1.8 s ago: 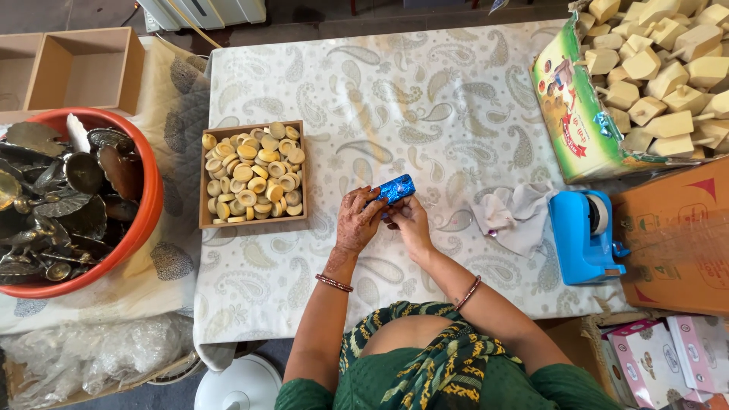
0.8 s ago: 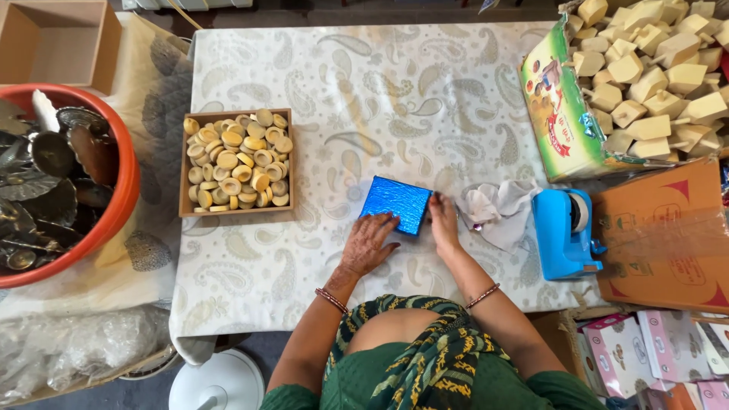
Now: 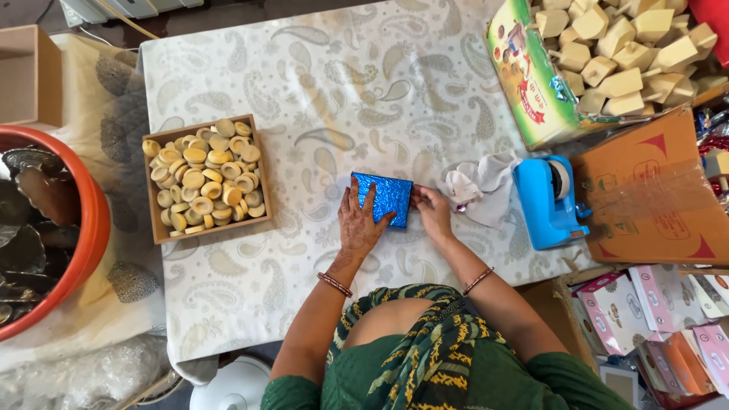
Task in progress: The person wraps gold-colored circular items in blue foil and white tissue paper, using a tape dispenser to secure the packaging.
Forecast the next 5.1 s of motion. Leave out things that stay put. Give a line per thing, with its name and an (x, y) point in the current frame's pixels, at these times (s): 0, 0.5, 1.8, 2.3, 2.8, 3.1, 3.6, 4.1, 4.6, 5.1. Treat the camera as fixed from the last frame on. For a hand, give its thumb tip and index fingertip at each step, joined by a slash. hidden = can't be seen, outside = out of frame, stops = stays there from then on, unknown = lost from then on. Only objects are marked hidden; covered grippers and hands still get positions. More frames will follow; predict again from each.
blue foil-wrapped box: (382, 200) (378, 195) (453, 27) (453, 35) stops
white wiping cloth: (481, 188) (481, 188) (481, 188) (481, 188) (481, 188) (481, 188) (481, 188) (481, 188) (456, 181) (413, 184)
wooden spinning top: hidden hidden hidden hidden hidden hidden hidden (393, 175) (351, 171) (351, 171)
left hand: (394, 215)/(372, 184) (379, 226)/(349, 187) (376, 228)/(364, 204) (382, 232)/(368, 204) (380, 237)/(367, 216) (378, 240)/(367, 212) (376, 246)/(364, 214) (380, 250)/(359, 208) (380, 237)/(361, 200) (408, 206)/(394, 197)
right hand: (416, 195)/(414, 187) (387, 200)/(398, 174) (447, 53)/(440, 26) (567, 32)/(593, 4) (595, 74)/(592, 52) (626, 75)/(622, 51) (611, 78)/(615, 74) (420, 172)/(417, 164) (447, 198)/(453, 182) (423, 197)/(413, 183)

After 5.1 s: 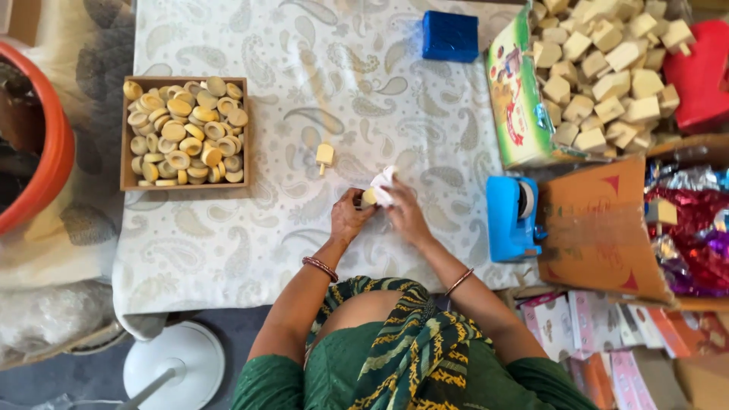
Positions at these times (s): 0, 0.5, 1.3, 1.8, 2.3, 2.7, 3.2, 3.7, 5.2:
white wiping cloth: (385, 186) (361, 201) (363, 202) (370, 201) (363, 186) (338, 186) (343, 205) (349, 194) (322, 202)
wooden spinning top: (369, 197) (355, 211) (354, 213) (353, 211) (339, 188) (335, 197) (346, 204) (348, 200) hidden
left hand: (377, 206)/(365, 195) (364, 218)/(355, 202) (360, 225)/(351, 200) (356, 218)/(343, 200) (332, 196)/(333, 176) (349, 210)/(337, 186) (355, 213)/(344, 194) (363, 211)/(350, 190) (327, 173)/(344, 170)
right hand: (393, 201)/(386, 185) (361, 211)/(360, 198) (362, 192)/(364, 184) (381, 181)/(364, 188) (362, 195)/(373, 172) (350, 189)/(353, 180) (342, 219)/(345, 197) (347, 190)/(350, 177) (325, 207)/(315, 187)

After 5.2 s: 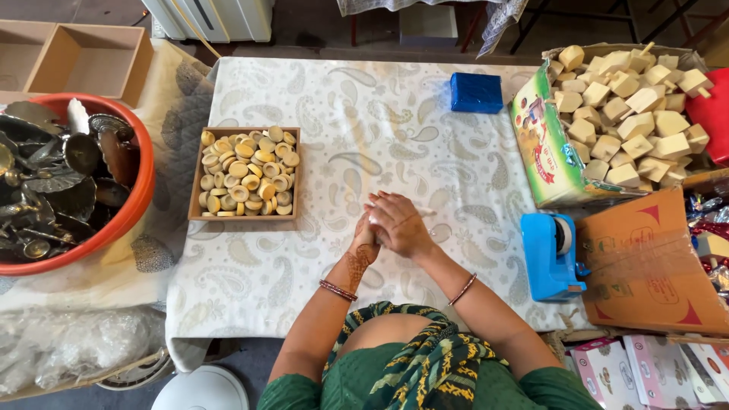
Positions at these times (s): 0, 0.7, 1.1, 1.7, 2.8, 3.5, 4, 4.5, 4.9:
white wiping cloth: (372, 218) (387, 207) (378, 215) (383, 209) (375, 219) (398, 202) (386, 222) (379, 223) (372, 220)
left hand: (369, 205)/(383, 203) (381, 212)/(389, 210) (381, 216)/(389, 206) (384, 209)/(394, 214) (373, 213)/(382, 210) (386, 208)/(389, 213) (378, 217)/(388, 216) (378, 219)/(388, 218) (369, 207)/(383, 203)
right hand: (372, 228)/(365, 207) (385, 211)/(385, 197) (375, 223)/(374, 207) (381, 213)/(381, 197) (368, 225)/(371, 208) (392, 200)/(390, 195) (383, 219)/(380, 209) (379, 229)/(378, 217) (368, 232)/(365, 210)

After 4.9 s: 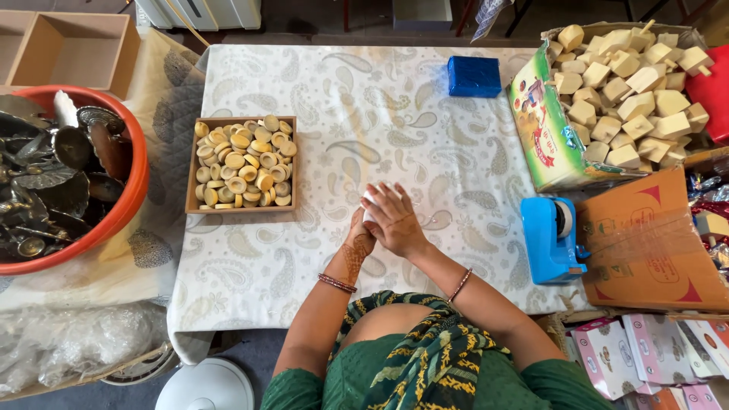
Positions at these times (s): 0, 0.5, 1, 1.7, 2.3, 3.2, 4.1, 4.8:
white wiping cloth: (369, 211) (378, 206) (399, 200) (389, 204) (384, 207) (391, 211) (408, 209) (373, 215)
left hand: (367, 197)/(380, 193) (366, 199)/(375, 192) (375, 198)/(385, 195) (366, 193)/(378, 190) (369, 200)/(376, 192) (387, 207)/(387, 200) (395, 227)/(386, 196) (373, 234)/(365, 212)
right hand: (366, 222)/(362, 200) (386, 202)/(384, 188) (400, 179)/(402, 169) (384, 207)/(388, 185) (387, 208)/(397, 185) (387, 194)/(387, 183) (409, 192)/(413, 191) (381, 225)/(371, 211)

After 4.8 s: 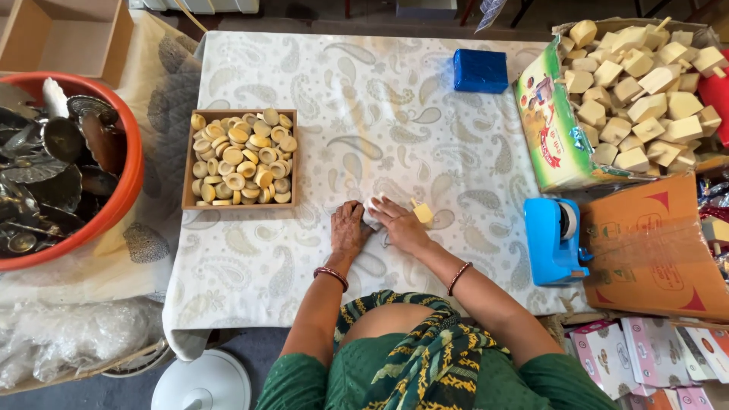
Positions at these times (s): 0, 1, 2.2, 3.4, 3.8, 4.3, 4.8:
white wiping cloth: (372, 211) (377, 214) (374, 210) (376, 206) (364, 212) (375, 214) (391, 207)
wooden spinning top: hidden hidden hidden (365, 212) (367, 212) (371, 213) (382, 206)
left hand: (372, 229)/(364, 208) (370, 228)/(366, 203) (366, 226)/(367, 204) (365, 225)/(362, 199) (363, 231)/(361, 201) (368, 228)/(368, 200) (381, 217)/(381, 196)
right hand: (381, 222)/(370, 207) (386, 222)/(373, 218) (387, 218)/(375, 208) (387, 219)/(373, 207) (372, 230)/(357, 222) (388, 230)/(383, 202) (400, 205)/(393, 184)

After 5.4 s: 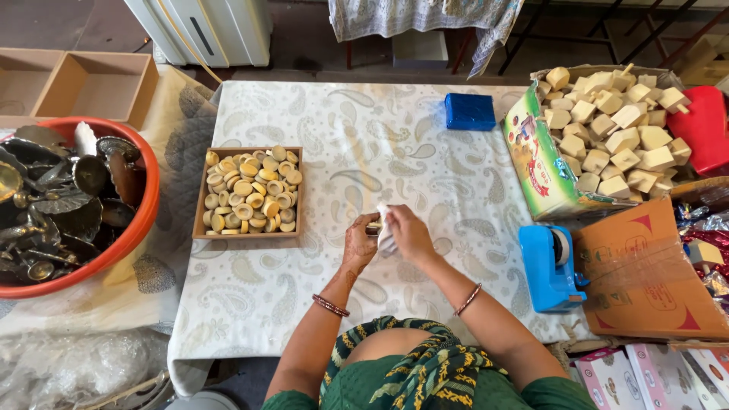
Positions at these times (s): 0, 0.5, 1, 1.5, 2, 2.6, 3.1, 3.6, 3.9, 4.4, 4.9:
white wiping cloth: (385, 230) (389, 219) (390, 230) (401, 217) (387, 219) (394, 227) (409, 228) (399, 224) (384, 215) (400, 229) (397, 228)
wooden spinning top: (376, 227) (379, 220) (381, 226) (391, 216) (381, 225) (387, 219) (400, 217) (394, 218) hidden hidden hidden
left hand: (380, 232)/(379, 214) (387, 229)/(379, 205) (384, 235)/(386, 215) (397, 228)/(391, 201) (389, 229)/(384, 208) (389, 217)/(392, 213) (405, 229)/(399, 206) (394, 228)/(393, 207) (381, 225)/(382, 214) (403, 236)/(397, 216) (382, 218)/(394, 216)
right hand: (390, 214)/(388, 219) (392, 211)/(391, 202) (387, 211)/(383, 202) (401, 196)/(393, 202) (386, 215)/(386, 207) (395, 216)/(395, 201) (408, 199)/(398, 207) (403, 202)/(401, 201) (380, 221)/(380, 211) (401, 208)/(406, 216) (394, 240)/(396, 220)

